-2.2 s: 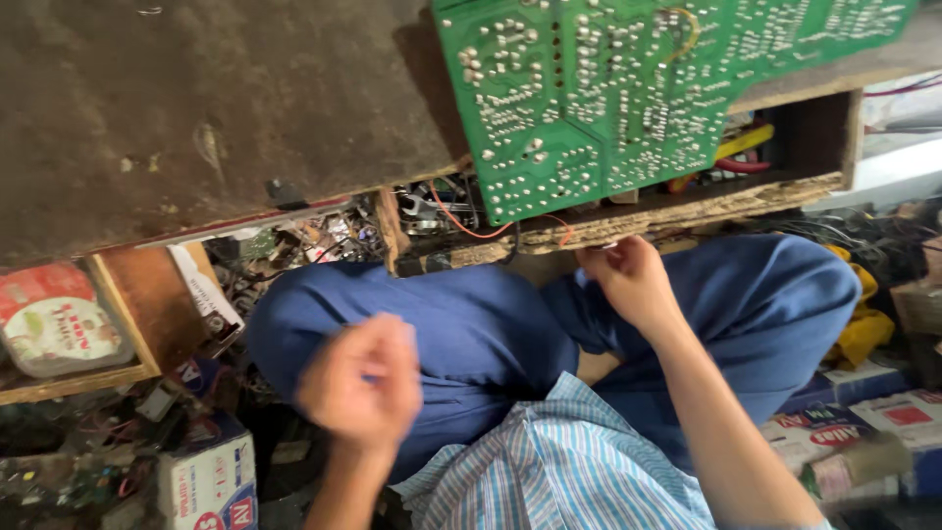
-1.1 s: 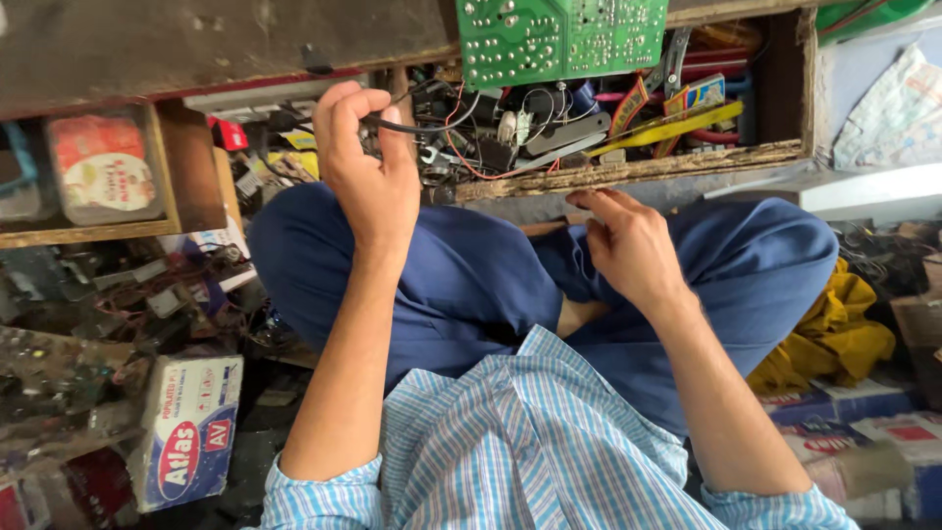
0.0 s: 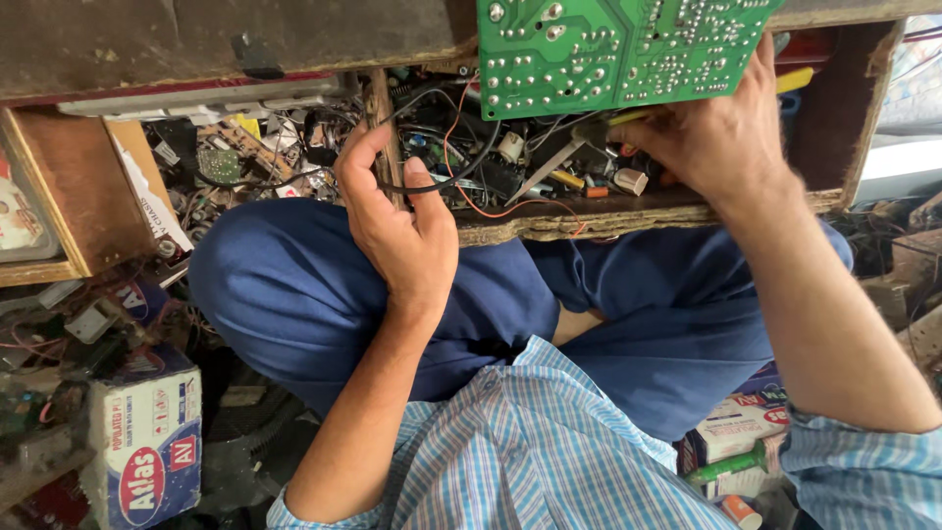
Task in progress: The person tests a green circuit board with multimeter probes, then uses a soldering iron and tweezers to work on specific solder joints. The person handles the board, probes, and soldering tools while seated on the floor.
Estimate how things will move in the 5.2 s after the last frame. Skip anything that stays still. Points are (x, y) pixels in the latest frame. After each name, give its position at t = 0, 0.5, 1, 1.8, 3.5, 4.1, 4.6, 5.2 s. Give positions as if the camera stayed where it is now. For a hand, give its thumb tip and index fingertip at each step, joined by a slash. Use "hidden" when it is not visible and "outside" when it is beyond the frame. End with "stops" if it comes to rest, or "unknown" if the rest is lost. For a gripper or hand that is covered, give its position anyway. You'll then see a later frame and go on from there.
thick black cable loop: (434, 185) (429, 186) (434, 189) (435, 196) (436, 205) (432, 197) (455, 217) (492, 248)
red and yellow handled pliers: (679, 138) (671, 137) (701, 135) hidden (759, 202) stops
small printed matchbox: hidden hidden (761, 126) (778, 179) stops
left hand: (414, 163)/(384, 129) (402, 158)/(371, 124) (406, 165)/(374, 132) (406, 177)/(378, 143) (412, 179)/(380, 157) (407, 184)/(378, 160) (435, 209)/(404, 183) (461, 241)/(428, 218)
right hand: (616, 137)/(634, 80) (687, 119)/(697, 93) (775, 175)/(782, 145) (660, 284)/(702, 188) outside (584, 211)/(554, 192) (642, 211)/(630, 195) (832, 313)/(830, 285)

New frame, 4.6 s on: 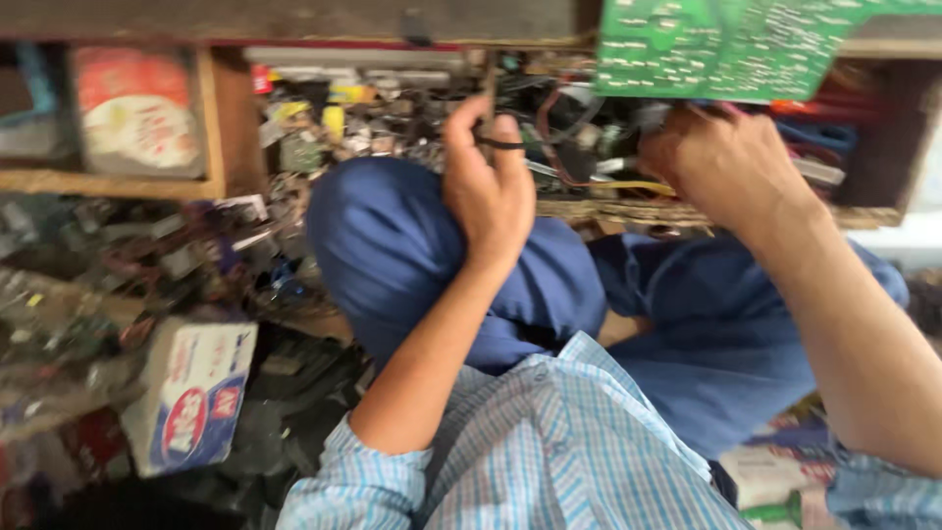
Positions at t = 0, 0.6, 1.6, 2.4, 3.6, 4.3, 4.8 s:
wooden tool drawer: (699, 144) (699, 144) (699, 144) (699, 144) (735, 183) (752, 138) (752, 138)
thick black cable loop: (515, 146) (539, 167) (541, 182) (539, 167) (519, 161) stops
metal tweezers: hidden hidden hidden hidden (804, 325) (761, 307) (647, 243)
flat metal strip: (619, 122) (619, 122) (732, 163) (675, 176) (675, 176) hidden hidden
left hand: (506, 121)/(484, 102) (524, 139)/(501, 121) (530, 140)/(502, 116) (536, 151)/(494, 117) (632, 302)/(625, 267) (767, 326)/(783, 277) (710, 256)/(709, 234)
right hand: (667, 164)/(659, 149) (818, 222)/(815, 195) (780, 199)/(780, 183) (554, 191)/(564, 186) (911, 320)/(890, 308) (851, 276)/(827, 274) (734, 201)/(723, 201)

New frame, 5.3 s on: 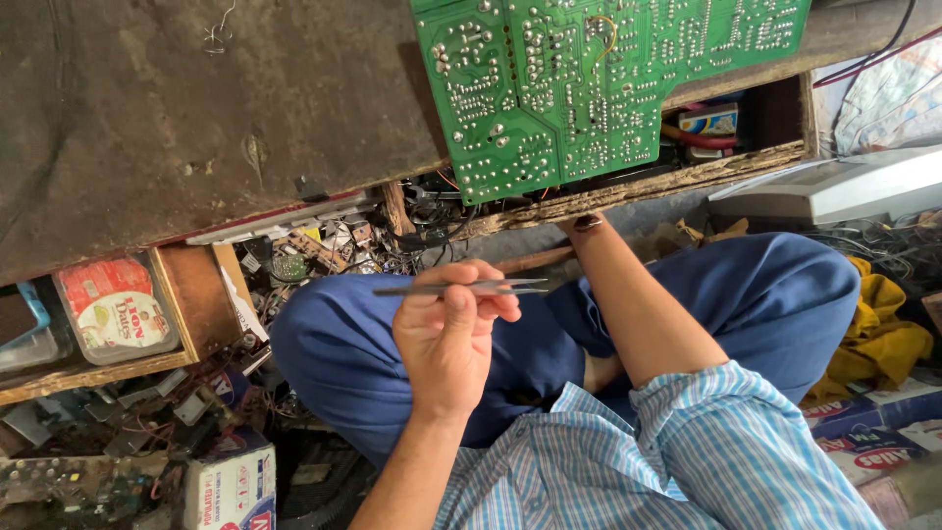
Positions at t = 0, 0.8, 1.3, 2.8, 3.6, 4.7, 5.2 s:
metal tweezers: (461, 287) (473, 171) (532, 121) (531, 121) (551, 99) (257, 201) hidden
yellow soldering iron: hidden (842, 272) outside (739, 233) (739, 232) (840, 210) (826, 192)
left hand: (459, 294)/(472, 272) (524, 164)/(504, 148) (571, 108)/(555, 100) (569, 106)/(550, 100) (589, 84)/(574, 75) (292, 199)/(317, 178) unknown
right hand: (533, 151)/(524, 143) (811, 340)/(867, 295) outside (750, 263)/(778, 235) (746, 267)/(771, 236) (824, 266)/(847, 249) (812, 246)/(833, 225)

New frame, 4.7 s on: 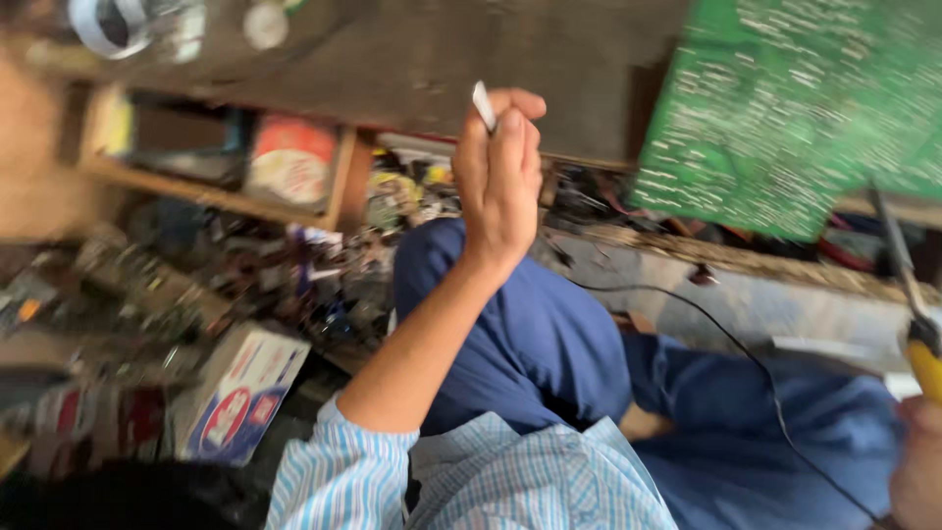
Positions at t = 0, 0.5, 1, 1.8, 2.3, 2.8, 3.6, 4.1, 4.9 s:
metal tweezers: (484, 107) hidden hidden (332, 178) (367, 168) (685, 163) (742, 148) (746, 143) (747, 134)
yellow soldering iron: (924, 353) (913, 339) (886, 320) (641, 146) (711, 255) (910, 340) (894, 316) (890, 313) (908, 310)
right hand: (889, 397)/(917, 392) (881, 380)/(908, 372) (879, 380)/(919, 367) (646, 155)/(659, 140) (721, 287)/(742, 271) (915, 372)/outside (892, 345)/(935, 332) (890, 349)/(930, 334) (909, 344)/outside

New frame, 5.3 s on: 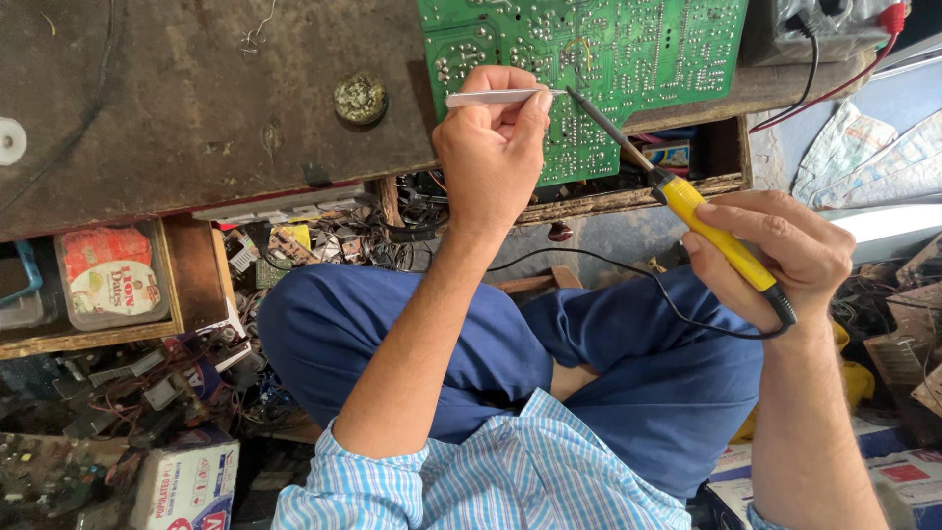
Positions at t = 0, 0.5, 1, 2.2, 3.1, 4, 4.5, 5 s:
metal tweezers: (505, 97) (507, 97) (503, 99) (498, 93) (508, 113) (222, 133) (97, 141) (87, 139)
yellow soldering iron: (681, 200) (685, 196) (713, 197) (682, 210) (682, 210) (686, 227) (376, 178) (371, 161)
left hand: (543, 89)/(533, 87) (545, 91)/(536, 92) (544, 94)/(533, 92) (543, 87)/(521, 86) (546, 101)/(537, 103) (131, 73)/(132, 96) (109, 90)/(94, 105) unknown
right hand: (694, 228)/(709, 205) (700, 227)/(714, 202) (718, 224)/(738, 203) (694, 238)/(711, 214) (692, 237)/(709, 218) (702, 267)/(723, 256) (409, 201)/(413, 173) (381, 168)/(392, 149)

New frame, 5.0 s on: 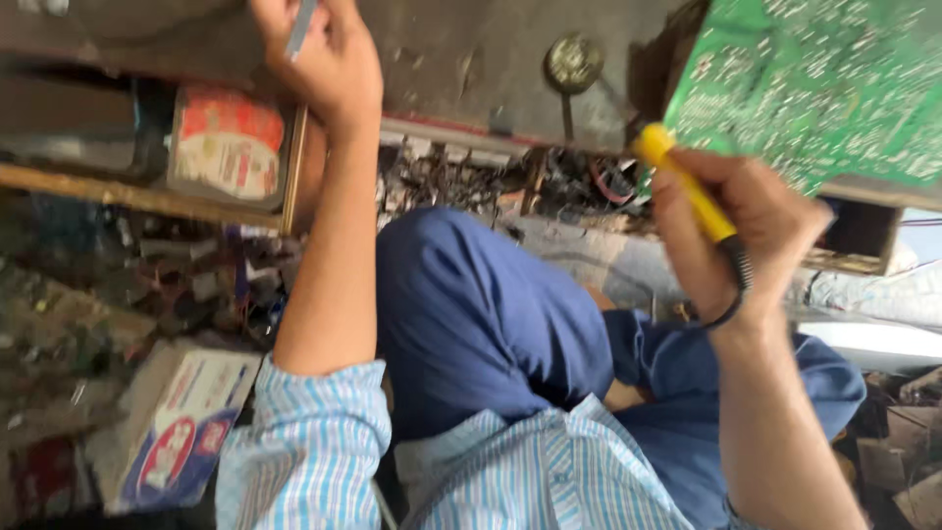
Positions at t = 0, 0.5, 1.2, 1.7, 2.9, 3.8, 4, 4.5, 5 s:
metal tweezers: (300, 16) (299, 12) (294, 14) (291, 13) (778, 173) (769, 169) (775, 176) (519, 170) (415, 172)
yellow soldering iron: (658, 152) (730, 260) (903, 310) (898, 298) (919, 292) outside outside (777, 121) (737, 114)
right hand: (672, 162)/(684, 148) (746, 290)/(770, 280) (898, 342)/(935, 332) (894, 326)/(929, 315) (913, 332)/outside outside outside (813, 158)/(824, 139) (758, 119)/(757, 103)

